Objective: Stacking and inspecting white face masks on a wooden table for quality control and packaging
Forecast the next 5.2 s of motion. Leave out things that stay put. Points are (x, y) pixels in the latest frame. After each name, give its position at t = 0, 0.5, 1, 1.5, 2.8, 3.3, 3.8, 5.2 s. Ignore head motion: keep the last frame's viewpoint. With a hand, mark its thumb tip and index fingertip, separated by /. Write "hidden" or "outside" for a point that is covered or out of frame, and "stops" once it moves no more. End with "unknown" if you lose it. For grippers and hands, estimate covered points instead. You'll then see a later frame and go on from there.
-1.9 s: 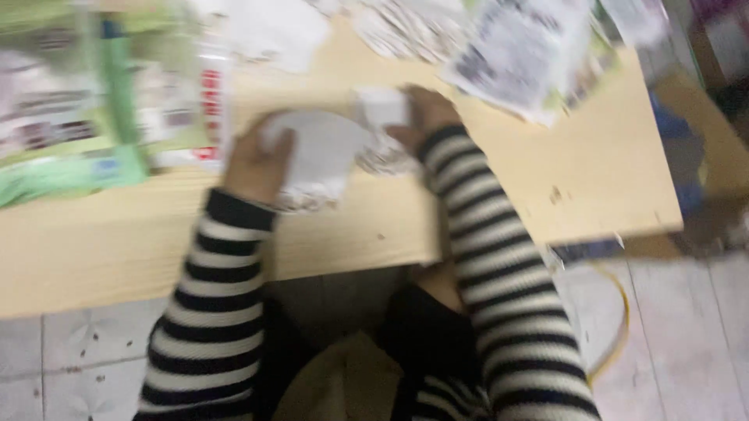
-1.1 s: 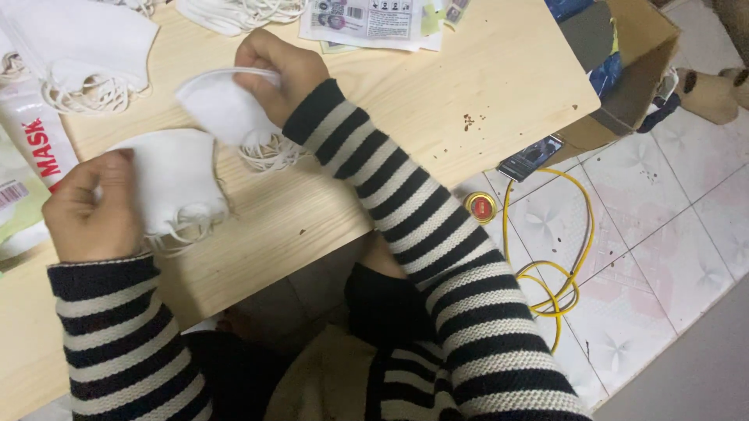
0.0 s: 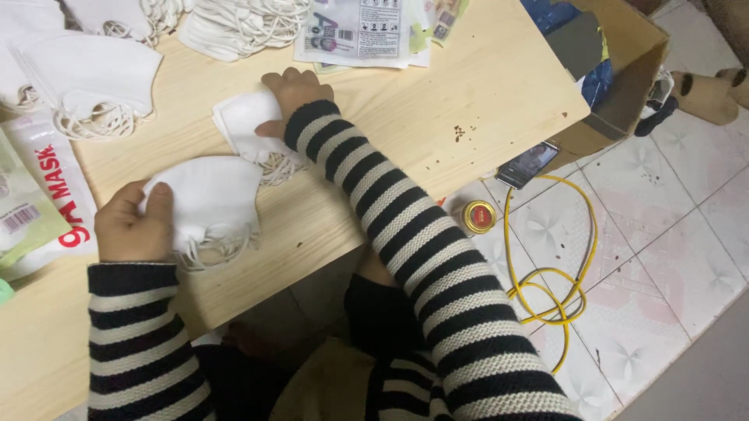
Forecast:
stack of white face masks: (208, 206) (185, 211) (201, 225) (198, 222) (203, 202) (203, 205) (194, 197) (210, 204)
white face mask: (250, 124) (214, 135) (195, 193) (190, 196) hidden hidden hidden hidden
white face mask: hidden hidden hidden hidden (251, 127) (215, 180) (190, 185) hidden
white face mask: hidden hidden hidden hidden hidden hidden (248, 128) (258, 112)
left hand: (162, 186)/(168, 181) (125, 178)/(135, 177) (143, 176)/(163, 176) (109, 178)/(136, 187) (149, 186)/(160, 175) (138, 176)/(152, 164) (140, 181)/(143, 162) (159, 187)/(166, 170)
right hand: (257, 133)/(268, 87) (224, 90)/(230, 89) (193, 157)/(195, 154) (183, 157)/(190, 152) (260, 111)/(268, 101) (210, 174)/(215, 149) (253, 113)/(247, 92) (271, 85)/(277, 62)

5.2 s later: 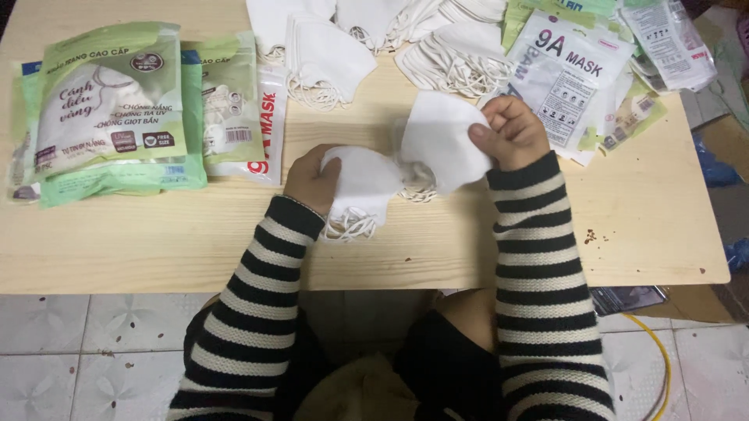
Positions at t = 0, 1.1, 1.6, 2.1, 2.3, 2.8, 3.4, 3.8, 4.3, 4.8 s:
stack of white face masks: (360, 189) (359, 201) (362, 198) (366, 195) (366, 194) (351, 206) (364, 186) (361, 184) (352, 192) (363, 195)
white face mask: (445, 140) (398, 141) (368, 181) hidden hidden hidden hidden hidden hidden hidden
white face mask: hidden hidden hidden (426, 146) (424, 145) (391, 166) (367, 175) hidden hidden hidden
white face mask: hidden hidden hidden hidden hidden hidden (424, 144) (429, 137) (389, 165) (373, 175)
left hand: (337, 159)/(346, 149) (337, 142)/(346, 147) (350, 166)/(343, 137) (345, 168)/(365, 164) (340, 169)/(358, 164) (336, 134)/(354, 158) (341, 147)/(343, 144) (329, 144)/(339, 137) (330, 139)/(344, 137) (337, 149)/(351, 151)
right hand: (470, 126)/(483, 111) (434, 120)/(445, 114) (382, 160)/(389, 148) (435, 152)/(456, 117) (448, 136)/(451, 125) (411, 133)/(412, 131) (428, 151)/(451, 116) (460, 113)/(467, 115) (411, 142)/(418, 126) (395, 147)/(402, 138)

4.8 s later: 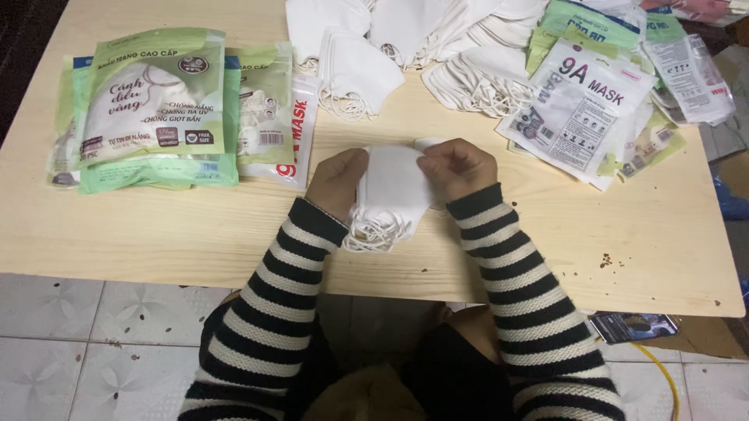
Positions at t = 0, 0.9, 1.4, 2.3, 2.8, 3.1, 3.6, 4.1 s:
stack of white face masks: (384, 203) (379, 202) (382, 195) (184, 219) (352, 146) (410, 154) (405, 138) (405, 138)
white face mask: hidden hidden (450, 163) (299, 119) (326, 152) (356, 176) (366, 191) (368, 186)
left hand: (362, 158)/(376, 161) (360, 151)/(370, 146) (361, 156)/(366, 148) (264, 117)/(260, 116) (283, 134)/(288, 124) (323, 148)/(331, 146) (342, 159)/(353, 162) (351, 159)/(358, 158)
right hand: (420, 160)/(427, 152) (459, 145)/(461, 140) (472, 147)/(478, 141) (321, 207)/(333, 190) (407, 193)/(405, 173) (448, 171)/(456, 137) (448, 171)/(459, 144) (471, 146)/(472, 138)

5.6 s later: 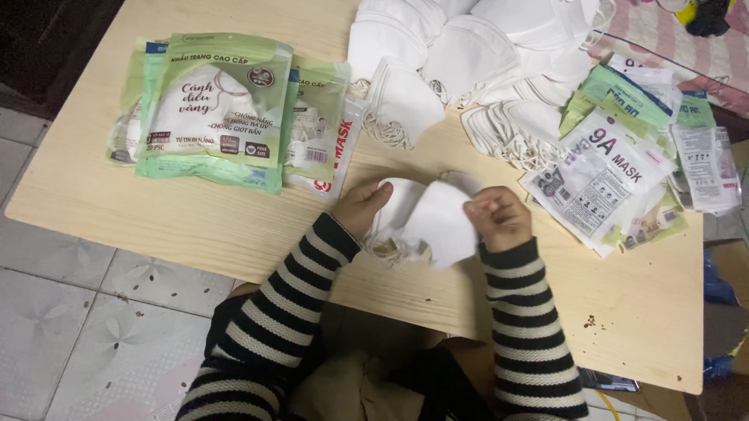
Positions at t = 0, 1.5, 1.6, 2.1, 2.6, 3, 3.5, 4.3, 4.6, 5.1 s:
stack of white face masks: (394, 213) (400, 217) (399, 216) (410, 222) (406, 215) (397, 217) (397, 224) (405, 220) (410, 212) (404, 213)
white face mask: (442, 222) (416, 225) (413, 224) hidden hidden hidden hidden hidden hidden hidden
white face mask: hidden hidden hidden (469, 199) (482, 211) (448, 214) (423, 205) (416, 214) hidden hidden
left hand: (393, 175)/(399, 193) (408, 198)/(402, 187) (401, 193)/(397, 191) (397, 191)/(393, 194) (391, 180)/(395, 175) (392, 181)/(398, 176) (392, 184)/(401, 183) (399, 185)/(411, 186) (392, 181)/(397, 176) (390, 184)/(392, 181)
right hand: (465, 201)/(475, 196) (421, 216)/(432, 208) (421, 210)/(428, 198) (468, 205)/(488, 182) (509, 198)/(523, 193) (469, 197)/(474, 190) (445, 194)/(450, 193) (437, 201)/(445, 196) (470, 189)/(481, 177) (478, 197)/(493, 184)

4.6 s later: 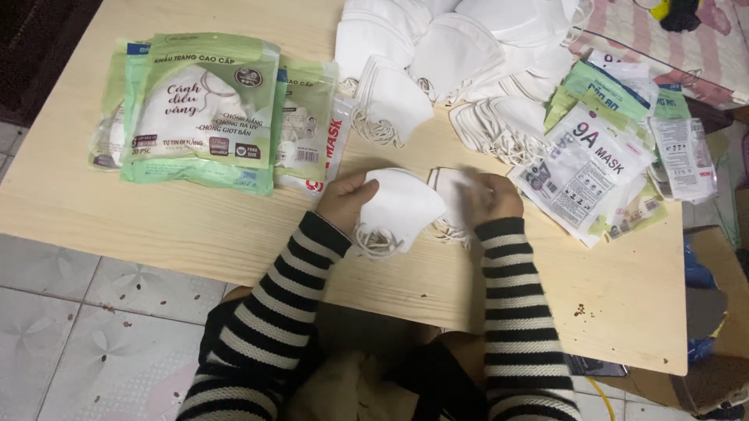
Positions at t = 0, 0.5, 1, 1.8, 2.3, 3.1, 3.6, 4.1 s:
white face mask: hidden (457, 194) (448, 208) (404, 208) hidden hidden hidden hidden
white face mask: hidden hidden hidden (457, 191) (456, 192) (416, 214) (405, 209) hidden
left hand: (381, 180)/(386, 175) (380, 183)/(382, 180) (379, 180)/(383, 176) (385, 181)/(391, 186) (386, 180)/(391, 190) (387, 178)/(395, 185) (389, 184)/(388, 198) (386, 184)/(389, 196)
right hand: (458, 186)/(468, 174) (466, 194)/(481, 180) (464, 190)/(475, 184) (457, 195)/(478, 174) (459, 197)/(478, 170) (430, 195)/(437, 189) (455, 195)/(470, 172) (472, 188)/(481, 181)

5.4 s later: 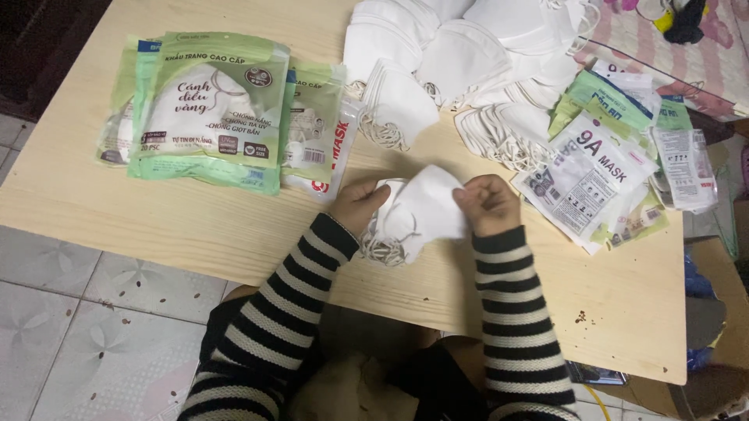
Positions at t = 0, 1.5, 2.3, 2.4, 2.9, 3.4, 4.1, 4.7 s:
stack of white face masks: (391, 225) (400, 230) (404, 201) (431, 198) (476, 201) (464, 212) stops
white face mask: hidden (431, 207) (370, 167) (379, 175) (381, 196) (396, 211) stops
left hand: (391, 185)/(396, 194) (389, 180)/(394, 190) (345, 167)/(346, 160) (357, 172)/(357, 149) (350, 170)/(355, 170) (377, 179)/(385, 178) stops
right hand: (451, 189)/(464, 186) (456, 197)/(468, 185) (383, 218)/(382, 214) (412, 208)/(408, 207) (493, 189)/(506, 174) (472, 209)/(494, 187) (479, 208)/(492, 188) (494, 204)/(499, 201)

